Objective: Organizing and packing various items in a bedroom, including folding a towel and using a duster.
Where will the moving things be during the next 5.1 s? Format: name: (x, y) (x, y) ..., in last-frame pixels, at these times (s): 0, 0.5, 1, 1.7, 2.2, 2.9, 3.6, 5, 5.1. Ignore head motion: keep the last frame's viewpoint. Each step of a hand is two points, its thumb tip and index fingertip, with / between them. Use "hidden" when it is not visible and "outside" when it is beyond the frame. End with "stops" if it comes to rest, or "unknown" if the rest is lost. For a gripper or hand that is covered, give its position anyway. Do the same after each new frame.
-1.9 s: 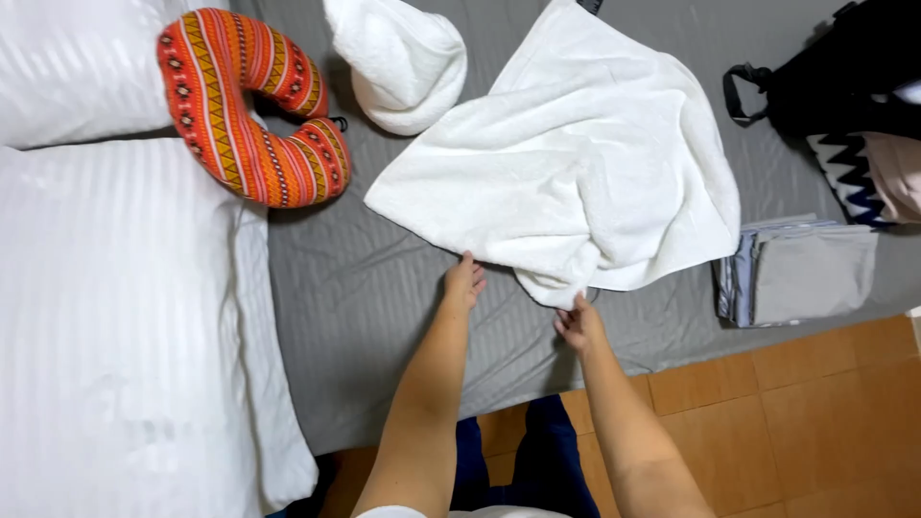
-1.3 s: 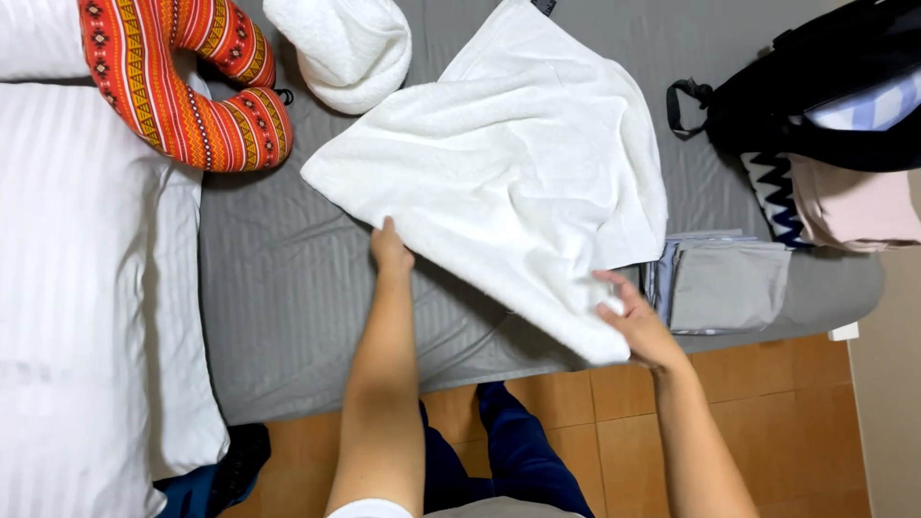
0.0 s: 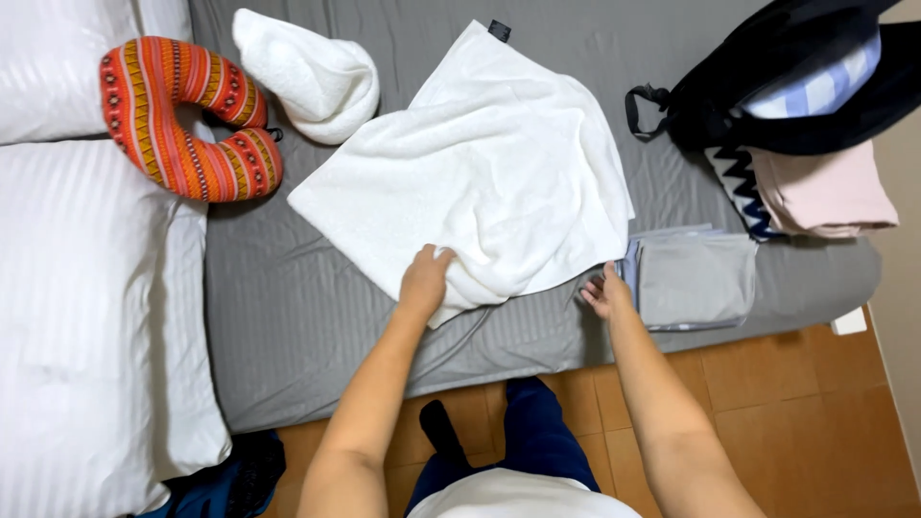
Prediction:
white towel with black tag: (475, 180) (506, 172) (484, 168) (525, 200) (522, 204) (537, 225) (510, 245) (558, 203) (559, 196)
left hand: (443, 266)/(453, 253) (439, 265)/(434, 265) (485, 279)/(487, 275) (500, 364)/(504, 368) (502, 368)/(505, 367) (507, 386)/(511, 385) (445, 334)/(442, 313) (464, 216)/(446, 196) (463, 199)/(446, 181)
right hand: (609, 261)/(598, 268) (662, 154)/(661, 145) (602, 178)/(599, 184) (697, 206)/(701, 205) (711, 237)/(704, 237) (650, 260)/(674, 242) (531, 343)/(526, 332) (550, 235)/(547, 222) (575, 207)/(571, 201)

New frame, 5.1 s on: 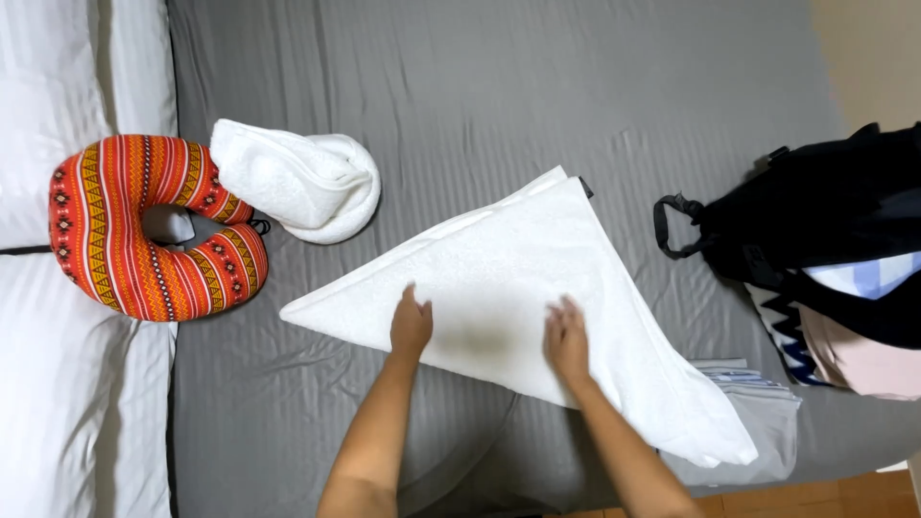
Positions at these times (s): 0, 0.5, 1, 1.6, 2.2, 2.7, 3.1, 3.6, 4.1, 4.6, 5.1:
white towel with black tag: (532, 302) (502, 286) (515, 290) (523, 301) (439, 341) (464, 286) (474, 299) (438, 274) (440, 253) (460, 276) (430, 286)
left hand: (429, 303)/(411, 284) (409, 256)/(399, 251) (427, 274)/(413, 253) (354, 313)/(357, 312) (365, 399)/(353, 386) (504, 355)/(513, 366) (512, 361)/(513, 374) (366, 343)/(373, 346) (328, 330)/(310, 319) (392, 348)/(388, 307) (378, 330)/(379, 317)
right hand: (549, 316)/(546, 308) (550, 190)/(545, 169) (536, 231)/(541, 205) (529, 386)/(526, 347) (572, 392)/(583, 376) (658, 345)/(630, 359) (693, 342)/(688, 344) (425, 357)/(420, 332) (387, 297)/(380, 287) (415, 323)/(422, 313) (496, 361)/(493, 334)

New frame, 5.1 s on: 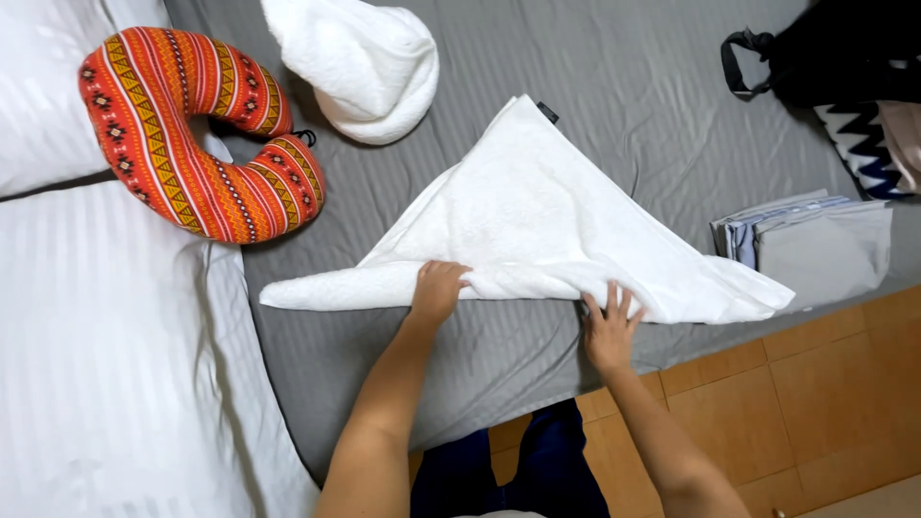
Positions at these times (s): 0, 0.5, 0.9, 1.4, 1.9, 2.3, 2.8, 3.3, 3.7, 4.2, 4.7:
white towel with black tag: (525, 237) (483, 243) (497, 231) (522, 245) (540, 256) (547, 283) (552, 233) (549, 267) (535, 284) (561, 240) (581, 227)
left hand: (469, 282)/(470, 269) (502, 310)/(510, 283) (510, 275)/(508, 247) (444, 282)/(461, 253) (459, 285)/(453, 255) (457, 270)/(459, 268) (394, 311)/(371, 292) (435, 286)/(450, 277) (432, 372)/(446, 284) (548, 279)/(545, 256) (589, 216)/(577, 201)
right hand: (592, 318)/(593, 291) (570, 262)/(543, 259) (561, 263)/(546, 260) (554, 279)/(543, 242) (615, 268)/(626, 231) (611, 236)/(609, 219) (479, 279)/(472, 245) (465, 321)/(471, 294) (494, 276)/(477, 283) (582, 223)/(565, 237) (615, 217)/(605, 219)

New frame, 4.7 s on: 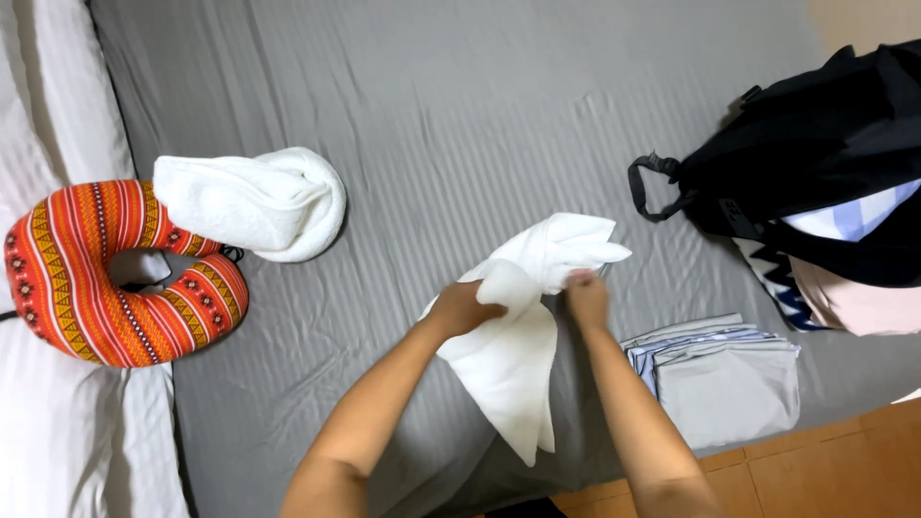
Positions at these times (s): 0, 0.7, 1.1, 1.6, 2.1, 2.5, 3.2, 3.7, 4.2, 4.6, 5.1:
white towel with black tag: (518, 302) (502, 315) (542, 288) (551, 267) (555, 260) (548, 262) (383, 240) (361, 204) (343, 256) (271, 311) (271, 311)
left hand: (506, 307)/(498, 287) (474, 268)/(484, 268) (484, 278)/(459, 258) (463, 253)/(453, 247) (461, 248)/(456, 242) (456, 250)/(444, 229) (398, 315)/(355, 305) (390, 263)/(338, 252) (331, 445)/(327, 430) outside outside
right hand: (560, 278)/(553, 280) (502, 291)/(495, 285) (493, 262)/(492, 255) (488, 261)/(471, 247) (476, 236)/(474, 231) (505, 353)/(503, 337) (380, 254)/(372, 237) (359, 253)/(356, 211) (371, 326)/(356, 301) outside outside

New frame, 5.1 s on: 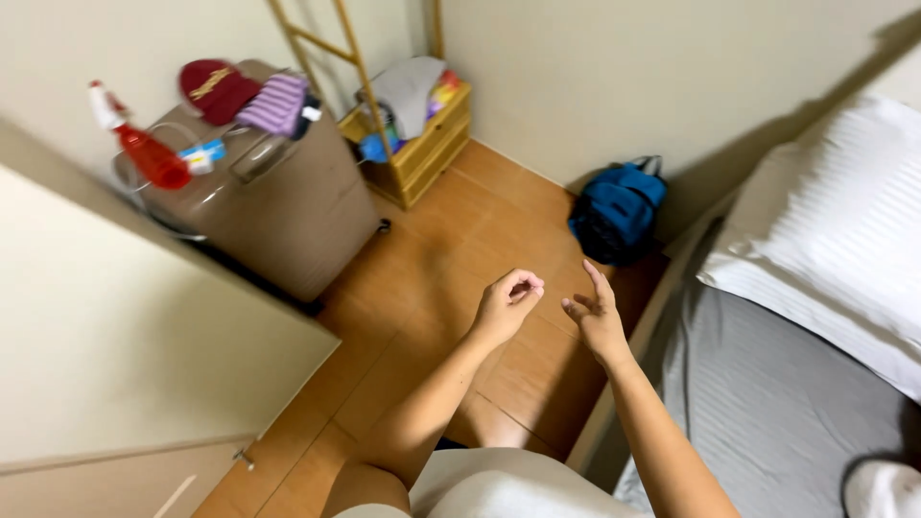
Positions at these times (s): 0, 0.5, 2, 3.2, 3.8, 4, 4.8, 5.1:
light grey fitted sheet: (406, 89) (406, 89) (393, 89) (502, 98) (585, 172) (606, 254) outside outside
left hand: (539, 290)/(538, 286) (417, 259)/(415, 259) (412, 127)/(397, 124) (459, 113)/(465, 110) (617, 166)/(642, 109) (688, 273)/(706, 263) (791, 501)/(858, 502) (634, 477)/(677, 481)
right hand: (563, 302)/(587, 261) (460, 276)/(484, 235) (435, 145)/(443, 131) (544, 117)/(531, 119) (608, 180)/(619, 169) (664, 297)/(714, 299) outside outside

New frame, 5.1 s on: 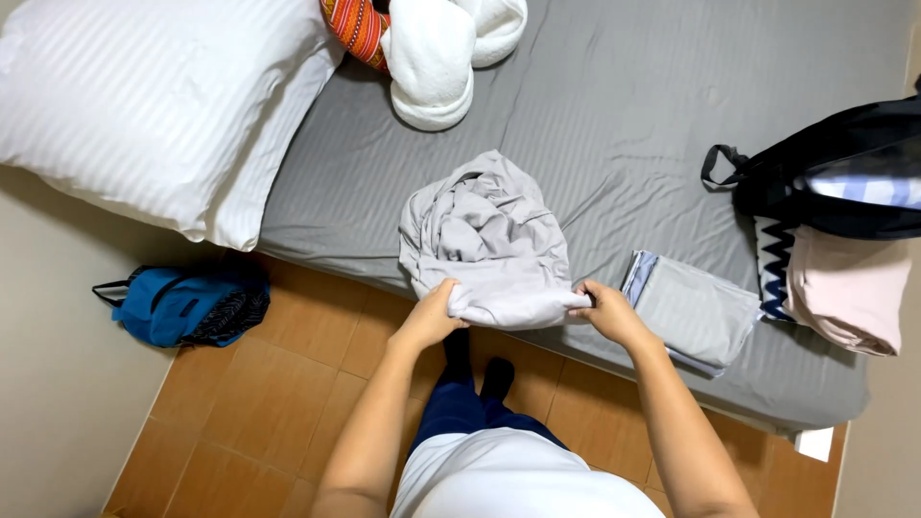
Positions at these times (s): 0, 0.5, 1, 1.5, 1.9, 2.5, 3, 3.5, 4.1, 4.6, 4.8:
light grey fitted sheet: (489, 245) (495, 233) (497, 252) (559, 233) (548, 288) (548, 308) (469, 262) (469, 262) (469, 262) hidden hidden
stack of folded grey and blue linens: (691, 314) (691, 314) (691, 314) (691, 314) (691, 314) (691, 314) (651, 311) (630, 284) (521, 251) (509, 316) (509, 316)
left hand: (469, 327)/(465, 290) (449, 222)/(423, 194) (464, 231)/(425, 238) (474, 219)/(488, 223) (506, 265)/(490, 247) (564, 315)/(565, 285) (622, 302)/(585, 274) (600, 276)/(572, 244) (499, 278)/(498, 261) (479, 257)/(479, 239) (480, 250)/(477, 229)
right hand: (570, 314)/(576, 300) (544, 204)/(559, 179) (533, 212)/(557, 224) (610, 228)/(607, 224) (603, 303)/(616, 322) (577, 321)/(579, 303) (681, 322)/(721, 310) (656, 303)/(632, 304) (544, 293)/(538, 273) (500, 256)/(501, 221) (500, 240)/(492, 204)

